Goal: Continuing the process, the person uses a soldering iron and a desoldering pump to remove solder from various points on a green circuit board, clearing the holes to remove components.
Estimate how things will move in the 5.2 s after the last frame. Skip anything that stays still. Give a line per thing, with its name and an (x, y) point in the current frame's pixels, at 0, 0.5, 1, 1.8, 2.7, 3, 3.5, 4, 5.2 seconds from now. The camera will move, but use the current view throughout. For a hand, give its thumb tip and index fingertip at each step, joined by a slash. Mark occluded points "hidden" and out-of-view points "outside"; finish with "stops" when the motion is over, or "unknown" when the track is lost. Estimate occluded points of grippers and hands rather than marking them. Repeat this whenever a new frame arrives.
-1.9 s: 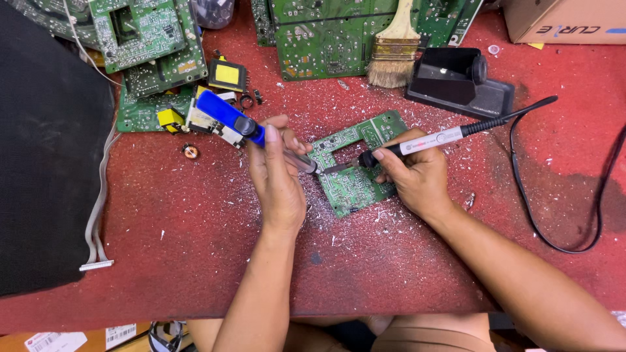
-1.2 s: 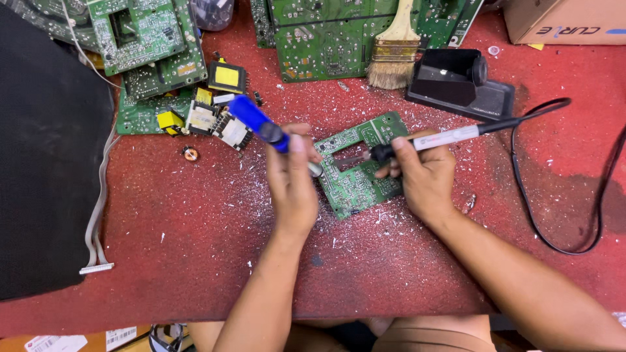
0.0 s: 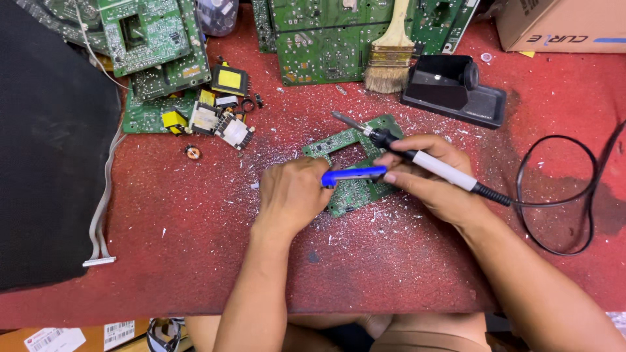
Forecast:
blue and silver desoldering pump: (328, 179) (340, 191) (343, 184) (325, 183) (336, 183) (341, 191) (344, 193) (337, 180) (339, 190)
white and black soldering iron: (423, 159) (412, 185) (419, 179) (419, 169) (429, 170) (425, 176) (414, 181) (425, 174) (419, 179)
left hand: (326, 183)/(322, 182) (340, 183)/(342, 185) (376, 195)/(343, 182) (334, 188)/(322, 186) (356, 196)/(336, 178) (349, 198)/(335, 190) (361, 196)/(346, 186) (349, 186)/(331, 177) (358, 198)/(344, 186)
right hand: (386, 179)/(394, 146) (369, 194)/(384, 175) (377, 190)/(391, 167) (381, 190)/(388, 156) (393, 194)/(405, 157) (387, 201)/(397, 167) (375, 203)/(385, 172) (392, 194)/(402, 159) (380, 195)/(396, 168)

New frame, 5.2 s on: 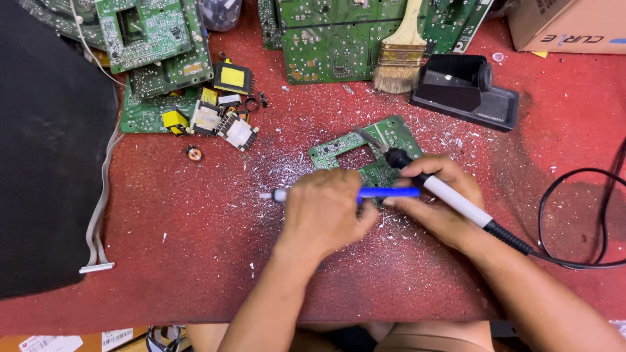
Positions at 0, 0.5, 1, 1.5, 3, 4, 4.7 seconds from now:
blue and silver desoldering pump: (347, 195) (306, 151) (321, 138) (342, 163) (347, 184) (412, 197) (461, 192)
white and black soldering iron: (437, 188) (504, 149) (606, 91) (574, 71) stops
left hand: (367, 204)/(352, 191) (321, 164)/(305, 155) (331, 156)/(321, 122) (342, 175)/(340, 159) (393, 206)/(345, 181) (427, 209)/(428, 173) (418, 214)/(420, 203)
right hand: (390, 200)/(408, 172) (467, 143)/(478, 122) (623, 72)/(589, 79) (467, 137)/(462, 124) (406, 196)/(404, 178) (475, 202)/(377, 183) (495, 197)/(452, 199)

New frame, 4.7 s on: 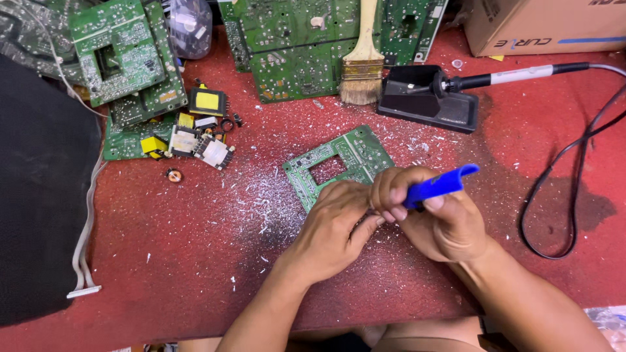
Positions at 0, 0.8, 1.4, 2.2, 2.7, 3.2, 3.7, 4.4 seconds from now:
blue and silver desoldering pump: (411, 196) (373, 193) (247, 154) (214, 187) (211, 174) (224, 164) (229, 161) (229, 161)
white and black soldering iron: (507, 76) (507, 76) (510, 77) (410, 151) (389, 162) (387, 164) (387, 165) (384, 180)
left hand: (381, 218)/(384, 208) (372, 209)/(337, 148) (265, 163)/(268, 143) (152, 192)/(227, 197) (183, 161)/(205, 152) (202, 154)/(216, 148) (208, 152)/(223, 146) (206, 154)/(223, 148)
right hand: (426, 198)/(394, 203) (393, 191)/(366, 176) (488, 68)/(493, 91) (377, 152)/(374, 153) (358, 166)/(356, 162) (357, 168)/(354, 165) (358, 168)/(354, 166) (346, 183)/(346, 175)

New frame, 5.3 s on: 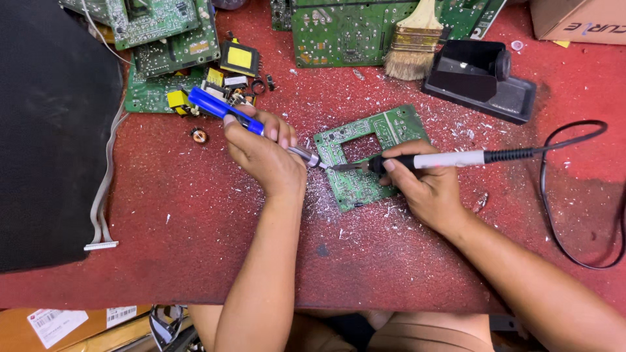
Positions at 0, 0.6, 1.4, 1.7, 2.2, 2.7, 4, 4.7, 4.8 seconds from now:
blue and silver desoldering pump: (256, 127) (260, 128) (258, 127) (259, 127) (259, 128) (261, 128) (263, 102) (346, 177) (348, 176)
white and black soldering iron: (431, 160) (436, 149) (433, 152) (432, 154) (433, 157) (433, 158) (463, 141) (455, 166) (454, 168)
left hand: (230, 115)/(251, 111) (239, 116)/(256, 112) (239, 117)/(255, 112) (237, 115)/(255, 112) (238, 116)/(255, 112) (241, 116)/(257, 112) (268, 106)/(257, 68) (359, 181)/(342, 178) (360, 182)/(344, 172)
right hand: (383, 162)/(381, 156) (396, 148)/(393, 145) (387, 155)/(388, 148) (381, 156)/(384, 149) (382, 160)/(386, 151) (383, 162)/(386, 151) (438, 136)/(427, 133) (409, 183)/(415, 145) (408, 184)/(413, 148)

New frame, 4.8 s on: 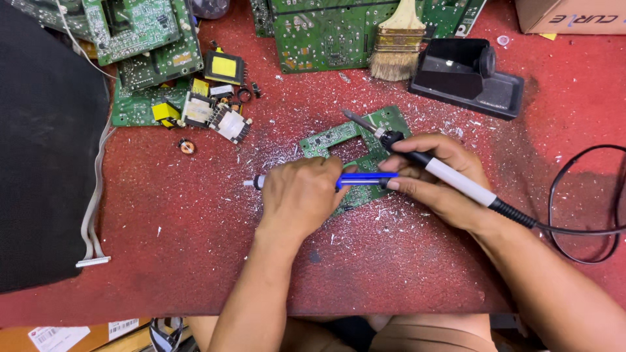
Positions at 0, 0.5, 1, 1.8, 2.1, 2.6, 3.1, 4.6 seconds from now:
blue and silver desoldering pump: (335, 180) (347, 181) (335, 158) (337, 150) (339, 178) (355, 186) (309, 185) (358, 188)
white and black soldering iron: (437, 168) (446, 175) (505, 134) (574, 52) stops
left hand: (348, 185)/(331, 176) (370, 189)/(351, 178) (351, 166)/(339, 150) (336, 159)/(339, 132) (349, 169)/(332, 179) (353, 178)/(351, 181) (361, 163)/(345, 170) (350, 183)/(344, 182)
right hand: (393, 185)/(398, 149) (392, 186)/(408, 150) (455, 129)/(466, 102) (475, 107)/(477, 113) (405, 189)/(385, 168) (391, 196)/(404, 183) (404, 191)/(397, 168) (394, 201)/(407, 183)

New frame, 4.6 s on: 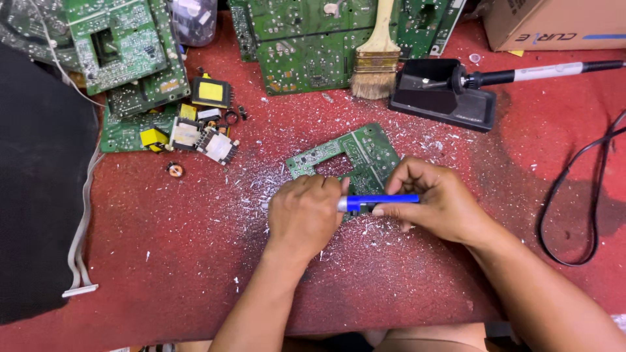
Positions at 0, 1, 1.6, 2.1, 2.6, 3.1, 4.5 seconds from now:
blue and silver desoldering pump: (343, 203) (239, 132) (224, 150) (233, 148) (238, 148) (239, 146) (209, 152)
white and black soldering iron: (531, 73) (555, 71) (412, 157) (395, 163) (393, 167) (385, 176) (359, 183)
left hand: (337, 198)/(330, 198) (249, 149)/(248, 126) (214, 147)/(234, 131) (227, 145)/(247, 132) (231, 145)/(253, 134) (233, 145)/(255, 139) (202, 155)/(219, 136)
right hand: (378, 215)/(390, 197) (533, 56)/(529, 88) (381, 160)/(372, 155) (365, 170)/(357, 163) (360, 176)/(355, 165) (342, 183)/(342, 172) (327, 185)/(327, 174)

